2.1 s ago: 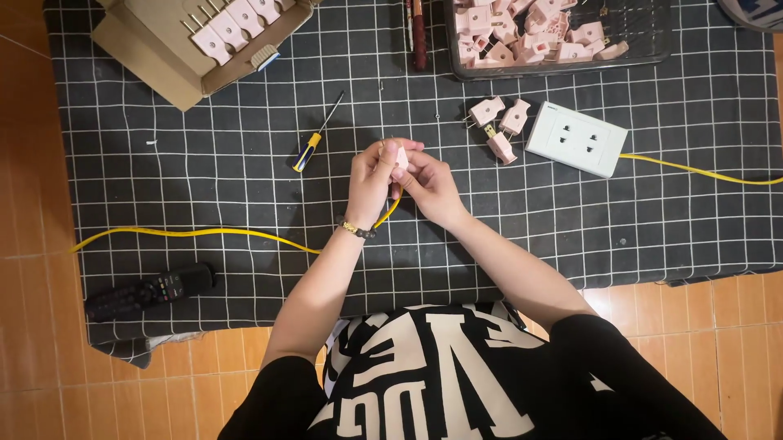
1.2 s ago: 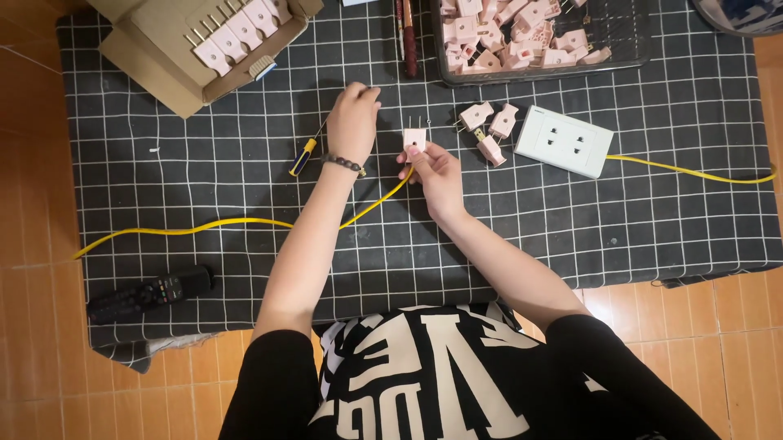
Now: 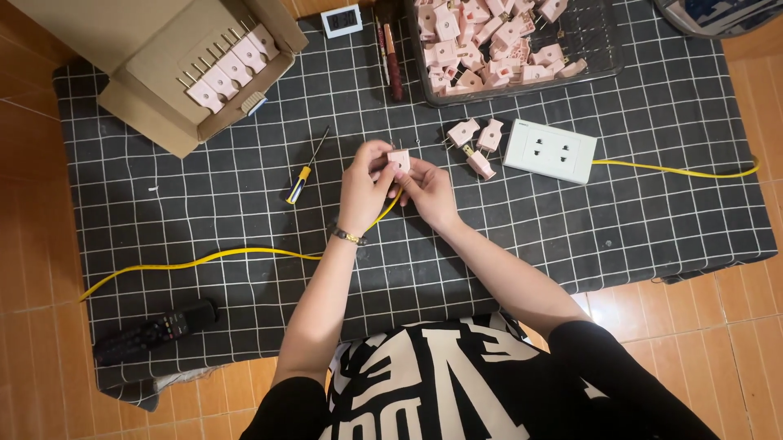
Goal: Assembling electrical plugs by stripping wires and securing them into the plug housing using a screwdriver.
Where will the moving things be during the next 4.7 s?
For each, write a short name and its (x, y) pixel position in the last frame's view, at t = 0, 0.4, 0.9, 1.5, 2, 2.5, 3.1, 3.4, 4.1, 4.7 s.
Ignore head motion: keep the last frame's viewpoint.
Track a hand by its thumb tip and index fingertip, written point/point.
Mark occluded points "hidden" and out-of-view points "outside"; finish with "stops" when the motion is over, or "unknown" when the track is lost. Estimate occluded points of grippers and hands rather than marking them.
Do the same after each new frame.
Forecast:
pink plug on yellow cable: (399, 161) (399, 162) (408, 159) (411, 156) (409, 156) (408, 156) (395, 166) (387, 173) (397, 159) (405, 147)
left hand: (395, 164)/(390, 146) (397, 165)/(392, 147) (400, 137)/(405, 128) (408, 160)/(416, 149) (394, 150)/(388, 145) (389, 150)/(386, 145) (378, 171)/(371, 157) (375, 176)/(370, 167) (312, 192)/(298, 170) (303, 192)/(294, 173)
right hand: (394, 170)/(394, 157) (396, 173)/(395, 156) (405, 168)/(400, 157) (408, 165)/(403, 152) (405, 164)/(402, 150) (404, 165)/(401, 151) (392, 177)/(391, 155) (387, 183)/(385, 160) (394, 168)/(393, 160) (402, 156)/(401, 149)

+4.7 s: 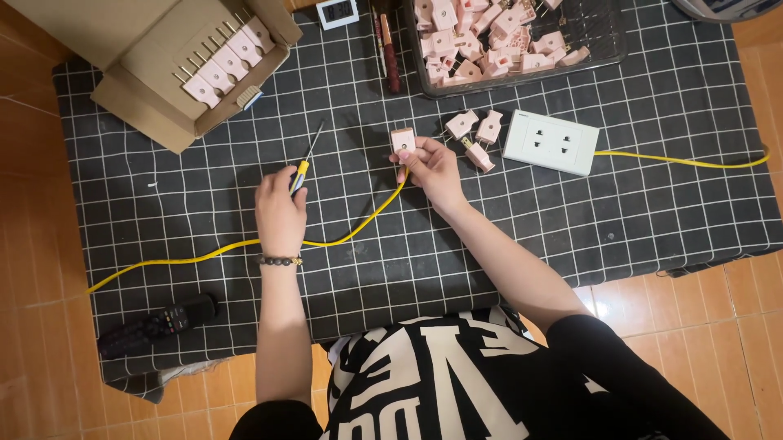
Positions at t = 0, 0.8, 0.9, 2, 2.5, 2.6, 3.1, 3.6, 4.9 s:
yellow-handled screwdriver: (303, 167) (362, 185) (364, 184) hidden hidden (385, 167) hidden hidden hidden
left hand: (301, 187)/(292, 168) (364, 190)/(358, 179) (368, 191)/(361, 179) (396, 175)/(378, 177) (390, 164)/(384, 153) (393, 164)/(398, 160) (399, 161)/(378, 140) (393, 154)/(376, 150) (397, 151)/(379, 133)

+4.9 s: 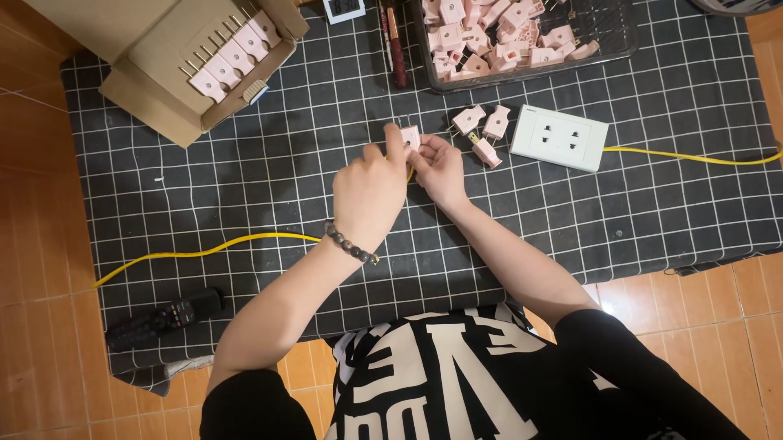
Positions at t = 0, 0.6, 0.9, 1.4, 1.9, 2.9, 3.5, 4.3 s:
pink plug on yellow cable: (410, 139) (409, 137) (415, 138) (409, 137) (412, 137) (389, 174) (394, 185) (378, 177)
yellow-handled screwdriver: hidden hidden (394, 154) (394, 154) (338, 158) (318, 172) stops
white power socket with yellow cord: (559, 138) (559, 138) (559, 138) (559, 138) (559, 138) (559, 138) (559, 138) (446, 149)
left hand: (407, 146)/(390, 128) (422, 156)/(423, 151) (405, 150)/(403, 131) (402, 152)/(410, 136) (334, 163)/(332, 146) (391, 187)/(378, 158) (387, 188)/(388, 175) (376, 180)/(371, 161)
right hand: (406, 151)/(405, 141) (407, 149)/(408, 143) (412, 153)/(410, 142) (412, 152)/(410, 142) (409, 143)/(411, 136) (394, 173)/(388, 176) (550, 181)/(578, 107) (451, 181)/(457, 124)

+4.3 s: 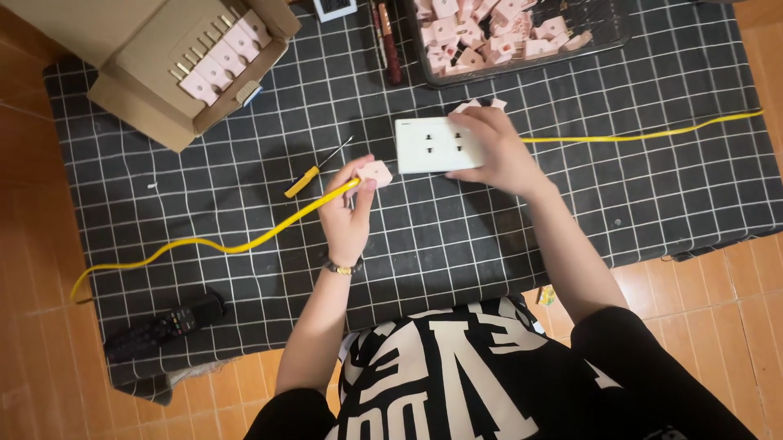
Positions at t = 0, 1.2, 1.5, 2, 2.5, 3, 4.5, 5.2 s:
pink plug on yellow cable: (374, 175) (400, 167) (402, 175) (402, 176) (403, 177) (401, 178) (405, 177) (432, 171)
white power socket with yellow cord: (443, 144) (419, 177) (419, 177) (419, 177) (419, 177) (419, 177) (420, 178) (415, 174)
pink two-pin plug: (484, 147) (484, 147) (485, 132) (481, 124) (489, 111) (487, 109) (481, 115) (481, 115)
left hand: (373, 179)/(367, 159) (406, 177)/(409, 158) (405, 186)/(410, 166) (405, 188)/(410, 168) (406, 190)/(409, 168) (406, 191)/(409, 170) (409, 188)/(410, 167) (438, 182)/(439, 162)
right hand: (448, 177)/(453, 119) (484, 179)/(484, 134) (482, 158)/(482, 138) (477, 178)/(477, 149) (492, 125)/(504, 115) (495, 122)/(502, 114) (420, 202)/(416, 163) (418, 204)/(428, 142)

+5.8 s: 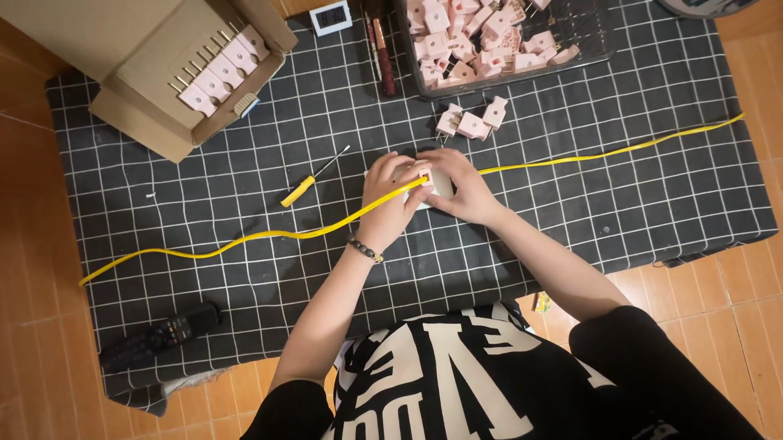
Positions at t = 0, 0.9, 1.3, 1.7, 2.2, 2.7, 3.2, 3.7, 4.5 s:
right hand: (419, 196)/(421, 166) (418, 194)/(422, 169) (418, 193)/(422, 169) (418, 195)/(422, 169) (413, 209)/(418, 165) (413, 208)/(418, 164) (415, 205)/(418, 165) (417, 202)/(419, 165) (414, 213)/(419, 160)

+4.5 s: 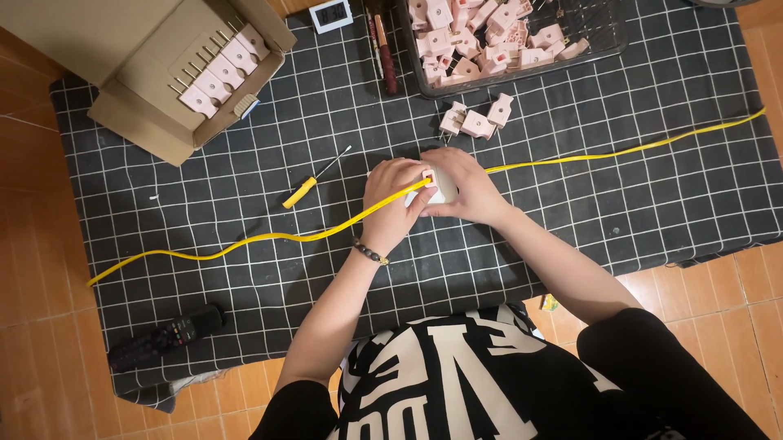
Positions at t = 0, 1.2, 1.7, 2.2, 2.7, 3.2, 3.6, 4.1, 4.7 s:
pink plug on yellow cable: (428, 178) (400, 183) (379, 177) (392, 173) (407, 147) (407, 136) (410, 136) (406, 138) (403, 139)
yellow-handled screwdriver: (311, 182) (311, 182) (311, 182) (311, 182) (311, 182) (312, 177) (356, 164) (365, 173) (366, 174)
white power socket with yellow cord: (418, 186) (416, 188) (489, 191) (593, 140) stops
left hand: (437, 189)/(428, 167) (409, 197)/(403, 172) (382, 185)/(370, 173) (367, 179)/(383, 165) (405, 214)/(405, 189) (304, 186)/(305, 168) (358, 171)/(357, 156) (364, 183)/(364, 172) (360, 187)/(370, 177)
right hand: (417, 214)/(421, 161) (420, 217)/(422, 159) (493, 223)/(508, 166) (550, 155)/(603, 135) (413, 146)/(391, 147) (403, 144)/(396, 136) (404, 144)/(397, 134) (400, 150)/(396, 135) (401, 149)/(393, 141)

